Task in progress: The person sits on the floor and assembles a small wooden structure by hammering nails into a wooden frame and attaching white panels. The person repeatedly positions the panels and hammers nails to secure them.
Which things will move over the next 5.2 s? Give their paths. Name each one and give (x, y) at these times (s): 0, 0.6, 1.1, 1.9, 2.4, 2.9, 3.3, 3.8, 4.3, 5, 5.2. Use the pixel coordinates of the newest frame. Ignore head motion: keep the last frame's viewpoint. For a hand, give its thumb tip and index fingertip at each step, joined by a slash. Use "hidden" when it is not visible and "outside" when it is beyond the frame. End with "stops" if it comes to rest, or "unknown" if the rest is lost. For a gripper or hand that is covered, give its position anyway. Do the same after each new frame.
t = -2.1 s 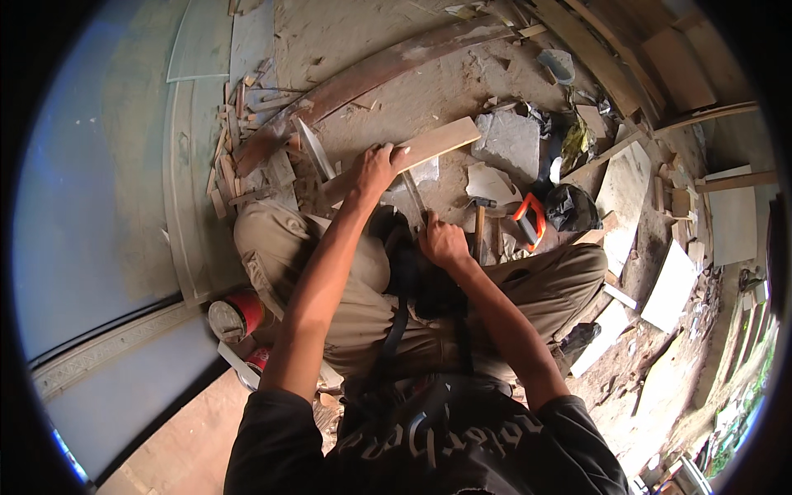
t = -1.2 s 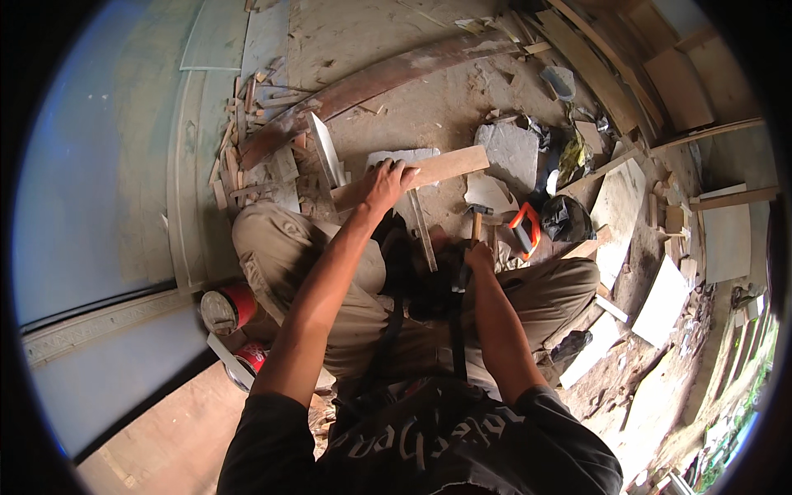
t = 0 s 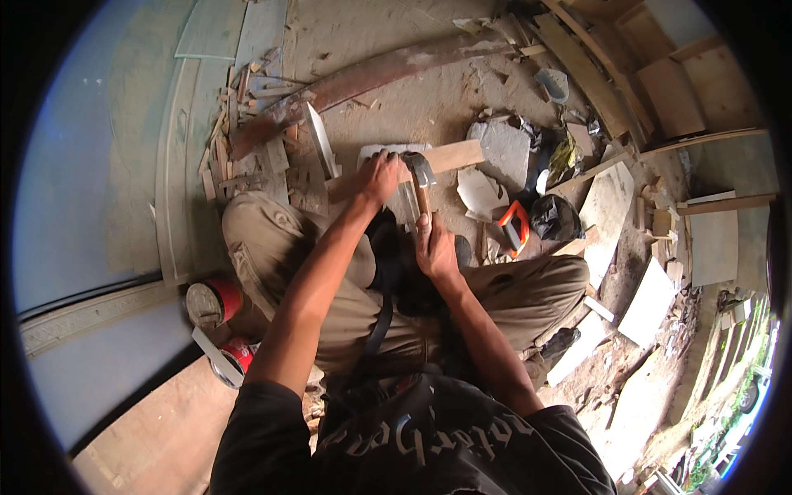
wooden strip with attached white panel: (403, 167) (394, 163) (392, 156) (376, 146) (314, 90) (322, 79) (320, 76) (337, 77) (307, 102) (307, 89) (300, 53)
white wooden panel: (410, 210) (410, 210) (413, 212) (396, 206) (382, 212) (402, 268) (412, 274) (418, 284) (419, 299) (424, 304) (408, 258)
claw hammer with wooden handle: (421, 192) (457, 192) (469, 212) stops
left hand: (398, 159)/(394, 161) (386, 157)/(383, 151) (379, 150)/(376, 150) (368, 147)/(364, 148) (287, 124)/(325, 120) (276, 119)/(327, 102) (270, 129)/(336, 101) (283, 125)/(337, 106) (286, 169)/(331, 129) (311, 154)/(319, 120) (310, 103)/(327, 81)
right hand: (421, 218)/(428, 226) (448, 213)/(445, 226) (410, 194)/(416, 197) (403, 187)/(399, 194) (409, 181)/(395, 195) (423, 205)/(391, 216) (432, 211)/(398, 217) (440, 214)/(410, 221) (443, 223)/(438, 216) (449, 210)/(450, 211) (441, 157)/(434, 169)

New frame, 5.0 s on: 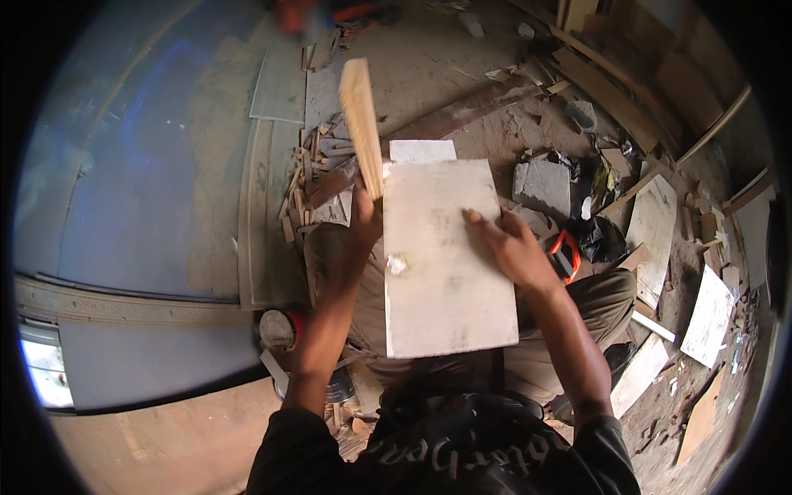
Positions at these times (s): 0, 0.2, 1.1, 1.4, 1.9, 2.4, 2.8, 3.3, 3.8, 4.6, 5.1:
wooden strip with attached white panel: (366, 142) (358, 115) (335, 81) (352, 63) (440, 147) (445, 185) (442, 193) (448, 197) (453, 196) (452, 188) (457, 188)
white wooden panel: (447, 256) (434, 228) (408, 180) (428, 181) (464, 219) (465, 242) (456, 257) (456, 261) (460, 239) (457, 222) (458, 221)
left hand: (374, 189)/(379, 167) (369, 150)/(380, 136) (348, 110)/(375, 107) (341, 97)/(366, 101) (435, 143)/(418, 141) (448, 188)/(431, 179) (444, 197)/(428, 190) (454, 201)/(438, 188) (460, 200)/(444, 187) (461, 192)/(444, 179) (465, 193)/(449, 179)
right hand: (475, 213)/(483, 224) (461, 173)/(463, 189) (443, 115)/(437, 129) (456, 134)/(447, 150) (462, 199)/(445, 207) (454, 222)/(441, 237) (446, 232)/(439, 248) (449, 232)/(438, 249) (455, 239)/(462, 221) stops

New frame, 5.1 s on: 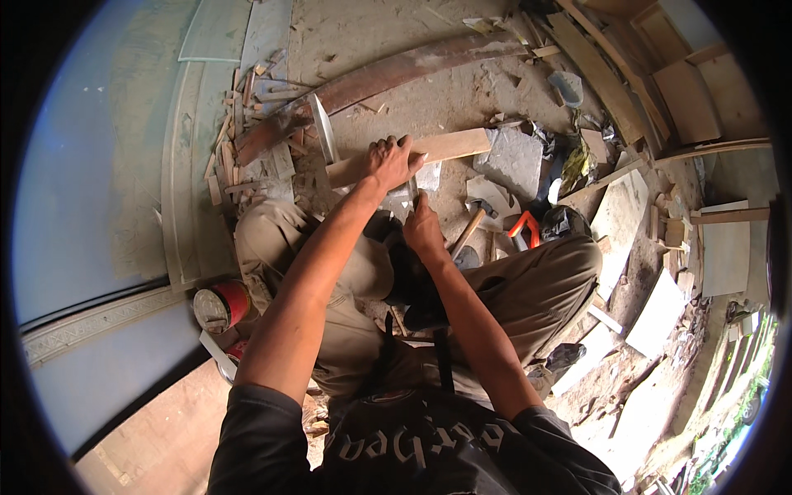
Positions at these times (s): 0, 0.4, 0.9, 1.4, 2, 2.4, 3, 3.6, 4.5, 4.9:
white wooden panel: (412, 200) (412, 219) (412, 219) (411, 208) (405, 217) (420, 218) (420, 218) (411, 214) (408, 212) (404, 216)
left hand: (423, 159)/(405, 140) (425, 159)/(406, 143) (375, 162)/(367, 159) (418, 193)/(396, 156) (409, 193)/(393, 160) (407, 170)/(399, 160) (395, 156)/(392, 157) (394, 156)/(393, 162) (396, 159)/(391, 157) (390, 160)/(384, 160)
right hand: (411, 213)/(420, 191) (439, 150)/(435, 150) (427, 148)/(430, 145) (443, 154)/(448, 152) (427, 153)/(433, 151) (441, 154)/(447, 151) (430, 163)/(433, 153) (407, 190)/(416, 167) (404, 188)/(414, 161) (398, 188)/(406, 164)

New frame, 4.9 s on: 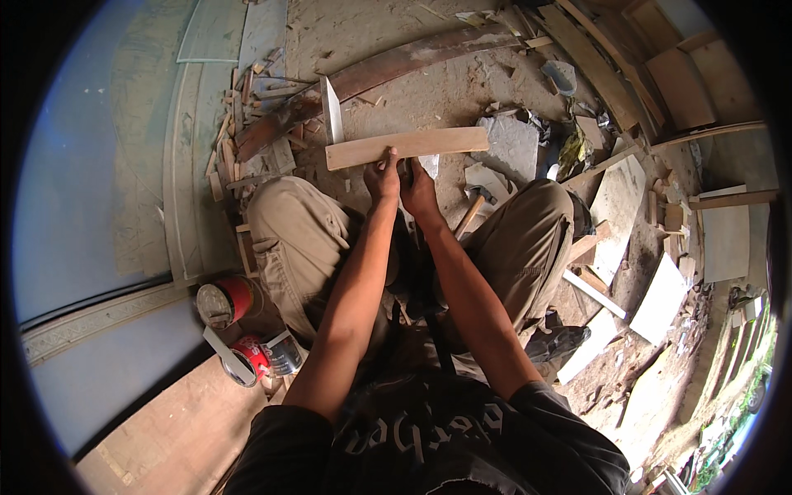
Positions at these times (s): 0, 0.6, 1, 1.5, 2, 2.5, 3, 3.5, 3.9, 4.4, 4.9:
wooden strip with attached white panel: (407, 144) (409, 139) (394, 142) (399, 146) (355, 148) (290, 175) stops
white wooden panel: (408, 200) (414, 188) (410, 179) (405, 180) (393, 195) (395, 206) stops
small dark gray plastic bag: (558, 340) (558, 340) (558, 340) (558, 340) (558, 340) (558, 340) (540, 358) (539, 356) (515, 359) (517, 354) (520, 332)
left hand: (394, 149)/(388, 150) (388, 146)/(387, 154) (371, 157)/(381, 162) (379, 199)/(372, 198) (376, 191)/(373, 190) (480, 194)/(486, 191) (570, 331)/(568, 320) (554, 349)/(558, 335) (551, 354)/(555, 340) (523, 336)/(529, 320) (518, 307)/(531, 298)
right hand: (403, 175)/(410, 152) (396, 190)/(416, 171) (397, 199)/(409, 183) (390, 204)/(410, 182) (395, 206)/(412, 185) (594, 245)/(585, 227) (549, 345)/(557, 346) (508, 340)/(517, 338) (486, 321)/(495, 314) (494, 339)/(504, 334) (518, 327)/(520, 320)

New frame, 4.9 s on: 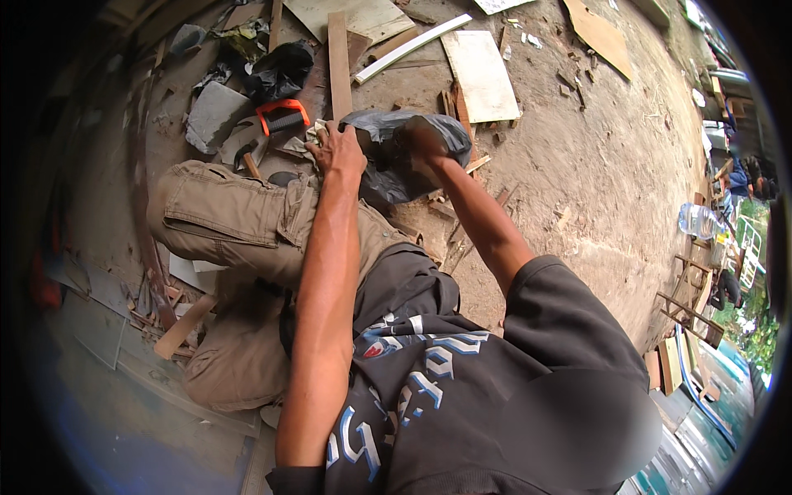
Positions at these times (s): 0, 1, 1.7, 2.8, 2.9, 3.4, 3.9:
wooden strip with attached white panel: (186, 325) (186, 325) (186, 325) (197, 309) (198, 315) (177, 270) (175, 234)
white wooden panel: (207, 266) (207, 266) (207, 266) (204, 254) (205, 258) (194, 253) (180, 237)
small dark gray plastic bag: (402, 152) (409, 156) (422, 128) stops
left hand: (350, 153)/(349, 135) (369, 149)/(356, 133) (271, 122)/(293, 110) (212, 294)/(211, 315) (208, 301)/(207, 313) (192, 276)/(165, 277) (191, 242)/(162, 239)
right hand: (411, 147)/(408, 141) (420, 155)/(422, 151) (315, 121)/(304, 130) (248, 259)/(235, 240) (252, 267)/(233, 243) (231, 251)/(223, 230) (215, 229)/(213, 218)

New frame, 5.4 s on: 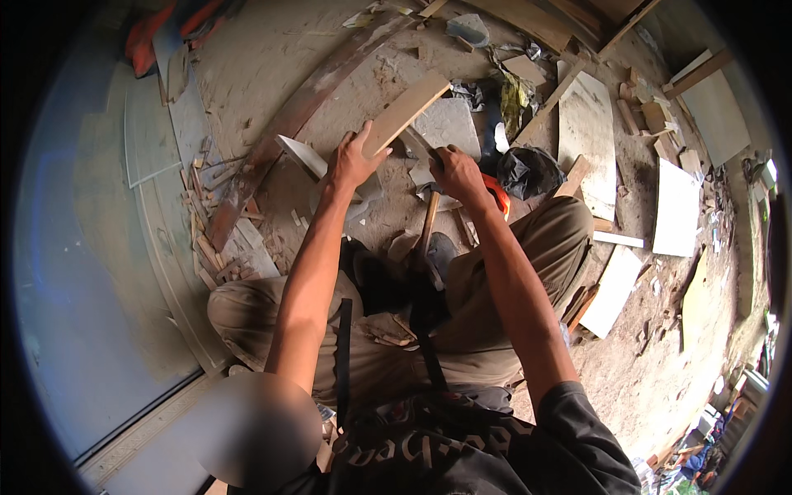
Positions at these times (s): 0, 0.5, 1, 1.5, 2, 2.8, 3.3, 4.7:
wooden strip with attached white panel: (389, 125) (403, 101) (415, 102) (370, 100) (326, 111) (302, 109) (301, 109) (407, 112)
white wooden panel: (428, 151) (440, 140) (445, 146) (428, 136) (414, 144) (401, 156) (410, 157) (437, 154)
left hand: (389, 150)/(367, 120) (403, 128)/(384, 99) (407, 128)/(391, 100) (376, 123)/(352, 101) (338, 131)/(322, 110) (316, 126)/(308, 106) (314, 125)/(308, 108) (407, 134)/(390, 103)
right hand: (434, 162)/(440, 157) (460, 149)/(461, 147) (462, 159)/(464, 157) (442, 152)/(442, 149) (401, 150)/(401, 151) (359, 152)/(359, 150) (361, 153)/(364, 155) (447, 172)/(450, 167)

